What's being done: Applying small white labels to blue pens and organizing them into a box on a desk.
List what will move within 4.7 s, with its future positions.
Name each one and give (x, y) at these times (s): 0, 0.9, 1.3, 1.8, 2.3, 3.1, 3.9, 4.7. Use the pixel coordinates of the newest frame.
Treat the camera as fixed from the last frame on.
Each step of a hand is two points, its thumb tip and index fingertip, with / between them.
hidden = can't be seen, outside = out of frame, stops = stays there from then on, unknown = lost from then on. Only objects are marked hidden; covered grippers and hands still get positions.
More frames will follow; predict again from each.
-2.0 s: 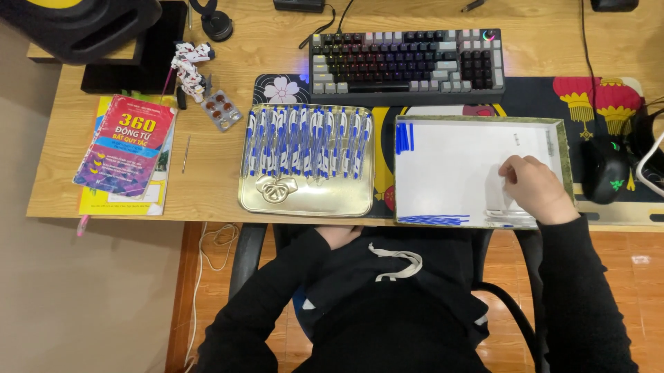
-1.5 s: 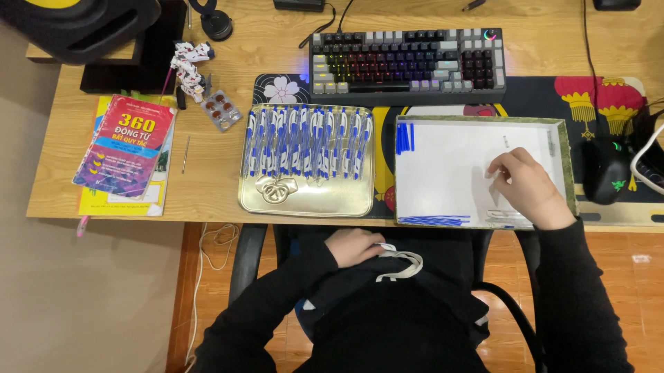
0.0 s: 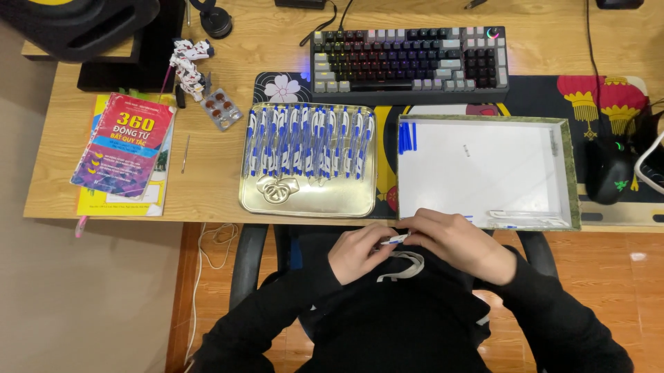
clear pen barrel with white and blue clip: (393, 240) (387, 235) (389, 236) (390, 238) (392, 239) (398, 245) (396, 244) (377, 244)
small metal spring: (466, 150) (464, 170) (463, 176) hidden hidden hidden hidden hidden
right hand: (404, 238)/(398, 227) (440, 180)/(433, 163) (468, 180)/(468, 177) (536, 167)/(541, 173) (553, 162)/(561, 159) (446, 196)/(446, 192) (443, 218)/(447, 216) (454, 219)/(446, 218)

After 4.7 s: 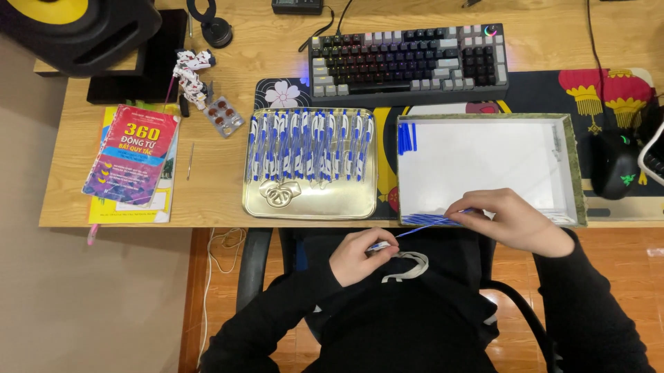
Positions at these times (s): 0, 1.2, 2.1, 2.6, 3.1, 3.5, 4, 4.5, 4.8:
clear pen barrel with white and blue clip: (378, 247) (366, 238) (376, 239) (370, 236) (370, 238) (381, 229) (391, 222) stops
blue ink refill: (423, 228) (405, 229) (399, 232) hidden hidden hidden hidden hidden hidden
blue pen plunger: (414, 137) (414, 137) (414, 137) (414, 135) (420, 133) (444, 153) (435, 210) (422, 212) (412, 214)
left hand: (394, 247)/(396, 245) (386, 237)/(385, 229) (392, 240)/(396, 226) (386, 235)/(392, 223) (386, 238)/(395, 225) (401, 230)/(405, 220) (415, 218)/(418, 211) (410, 220)/(412, 213) (406, 217)/(409, 212)
right hand: (454, 220)/(446, 219) (438, 232)/(428, 225) (402, 238)/(400, 229) (414, 139)/(418, 138) (420, 143)/(426, 145) (439, 169)/(437, 156) (433, 212)/(430, 201) (420, 217)/(416, 209) (419, 216)/(416, 211)

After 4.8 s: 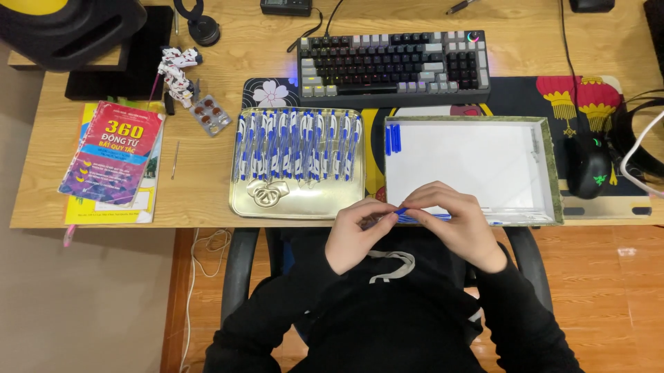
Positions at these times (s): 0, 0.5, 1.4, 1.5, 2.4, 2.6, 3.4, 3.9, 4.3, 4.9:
clear pen barrel with white and blue clip: (380, 218) (391, 215) (398, 214) (400, 215) (398, 228) (403, 228) (403, 226) (411, 222) (419, 231) (435, 212)
blue pen plunger: (402, 211) (405, 212) (412, 213) (412, 213) (420, 225) (422, 229) hidden hidden (439, 230) (457, 209)
left hand: (396, 215)/(398, 210) (395, 212)/(398, 204) (394, 215)/(399, 211) (394, 215)/(399, 213) (401, 230)/(403, 221) (400, 228)/(402, 224) (406, 230)/(408, 219) (410, 226)/(411, 217) (415, 233)/(415, 224) (426, 209)/(430, 208)
right hand: (408, 213)/(405, 208) (402, 218)/(395, 213) (408, 217)/(404, 205) (412, 215)/(407, 201) (383, 234)/(387, 193) (402, 231)/(406, 187) (393, 233)/(398, 197) (408, 233)/(416, 193) (436, 232)/(439, 190) (441, 224)/(437, 191)

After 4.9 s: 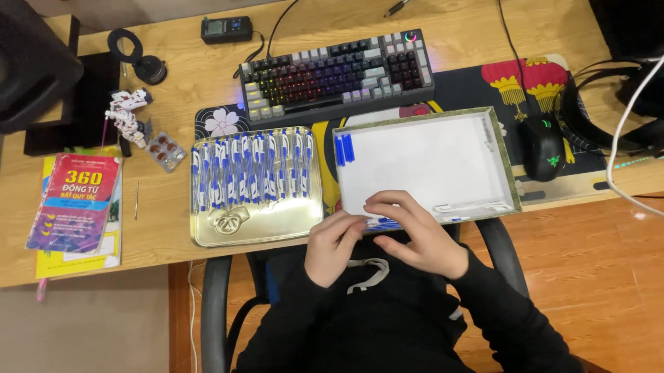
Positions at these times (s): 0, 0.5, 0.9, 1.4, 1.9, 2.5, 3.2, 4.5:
clear pen barrel with white and blue clip: (373, 223) (285, 160) (257, 151) (268, 147) (274, 148) (274, 146) (272, 141) hidden
clear pen barrel with white and blue clip: (460, 206) hidden hidden hidden hidden hidden (457, 208) (393, 228)
left hand: (363, 222)/(370, 219) (286, 167)/(299, 163) (269, 158)/(262, 145) (280, 160)/(274, 145) (288, 166)/(288, 154) (289, 160)/(291, 149) (293, 153)/(289, 142) (387, 240)/(390, 226)
right hand: (373, 237)/(365, 205) (399, 204)/(390, 180) (396, 207)/(388, 183) (396, 208)/(388, 186) (396, 209)/(387, 188) (422, 205)/(421, 193) (449, 212)/(449, 203) (441, 154)/(462, 132)

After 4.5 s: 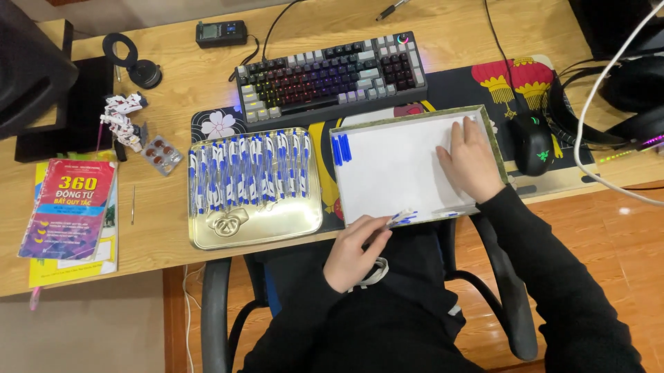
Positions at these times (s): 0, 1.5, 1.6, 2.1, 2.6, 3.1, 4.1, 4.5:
clear pen barrel with white and blue clip: (393, 221) (388, 221) (389, 220) (369, 205) (383, 214) (383, 212) (350, 211) (350, 210)
left hand: (389, 231)/(391, 218) (383, 233)/(386, 220) (381, 232)/(384, 219) (367, 222)/(370, 196) (381, 221)/(392, 198) (376, 221)/(391, 203) (353, 216)/(358, 198) (352, 212)/(351, 204)
right hand: (437, 148)/(456, 126) (477, 126)/(481, 134) (478, 125)/(482, 133) (487, 122)/(491, 124) (399, 207)/(398, 203) (397, 212)/(397, 208) (368, 211)/(369, 209) (371, 209)/(367, 210)

